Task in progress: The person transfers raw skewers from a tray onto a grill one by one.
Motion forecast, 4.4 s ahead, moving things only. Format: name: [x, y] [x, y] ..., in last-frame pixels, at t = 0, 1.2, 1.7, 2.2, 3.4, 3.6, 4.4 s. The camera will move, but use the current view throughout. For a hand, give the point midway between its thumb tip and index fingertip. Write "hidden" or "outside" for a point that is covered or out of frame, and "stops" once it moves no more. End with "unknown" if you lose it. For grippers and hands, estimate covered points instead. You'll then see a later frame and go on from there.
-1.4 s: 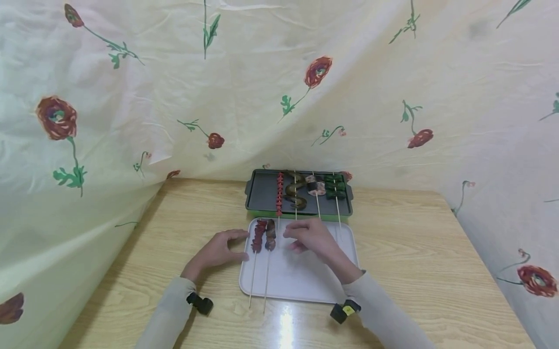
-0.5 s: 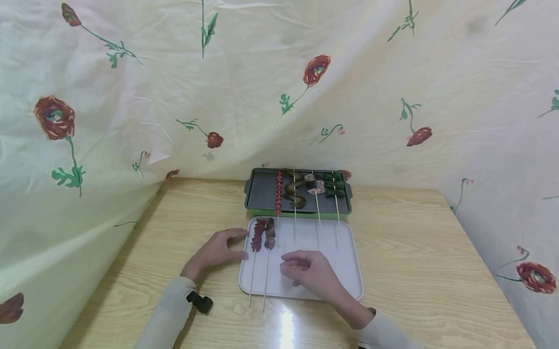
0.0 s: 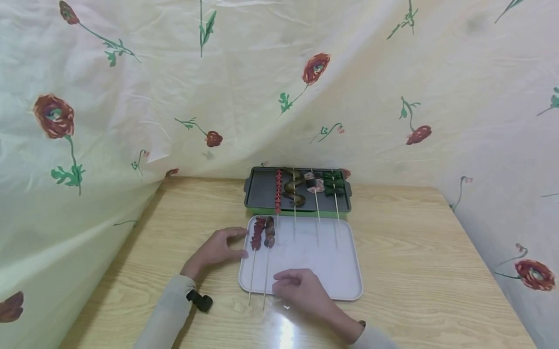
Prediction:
brown meat skewer: [269, 239] [269, 239] [270, 239] [272, 239] [268, 219] [270, 211] [276, 182]
right hand: [282, 284] [274, 295] [274, 291] [276, 291] [276, 282] [277, 273] [279, 236]

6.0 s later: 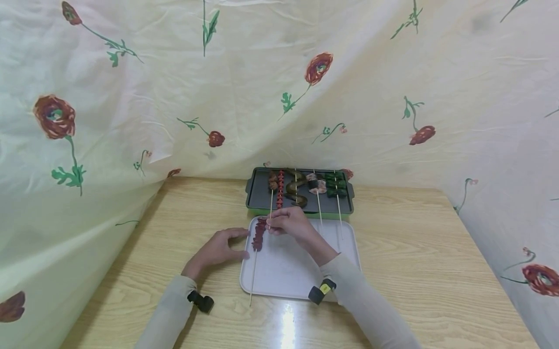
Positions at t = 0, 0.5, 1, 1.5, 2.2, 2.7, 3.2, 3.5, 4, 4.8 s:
right hand: [276, 220] [276, 221] [278, 225] [282, 234] [278, 263] [268, 283] [263, 285] [262, 284] [261, 283] [265, 286]

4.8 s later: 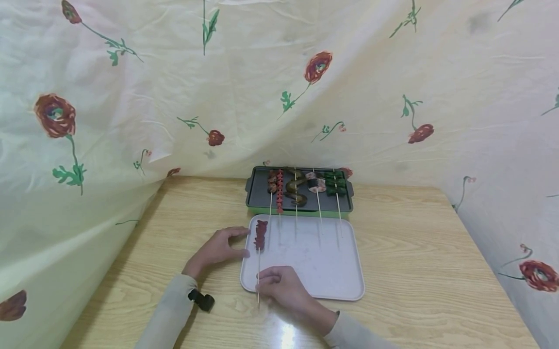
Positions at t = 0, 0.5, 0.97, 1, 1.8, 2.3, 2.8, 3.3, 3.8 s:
dark red meat skewer: [260, 242] [257, 240] [254, 232] [254, 231] [260, 192] [259, 178] [261, 175] [262, 178] [259, 181]
right hand: [265, 284] [266, 287] [266, 282] [266, 281] [268, 236] [264, 217] [264, 211] stops

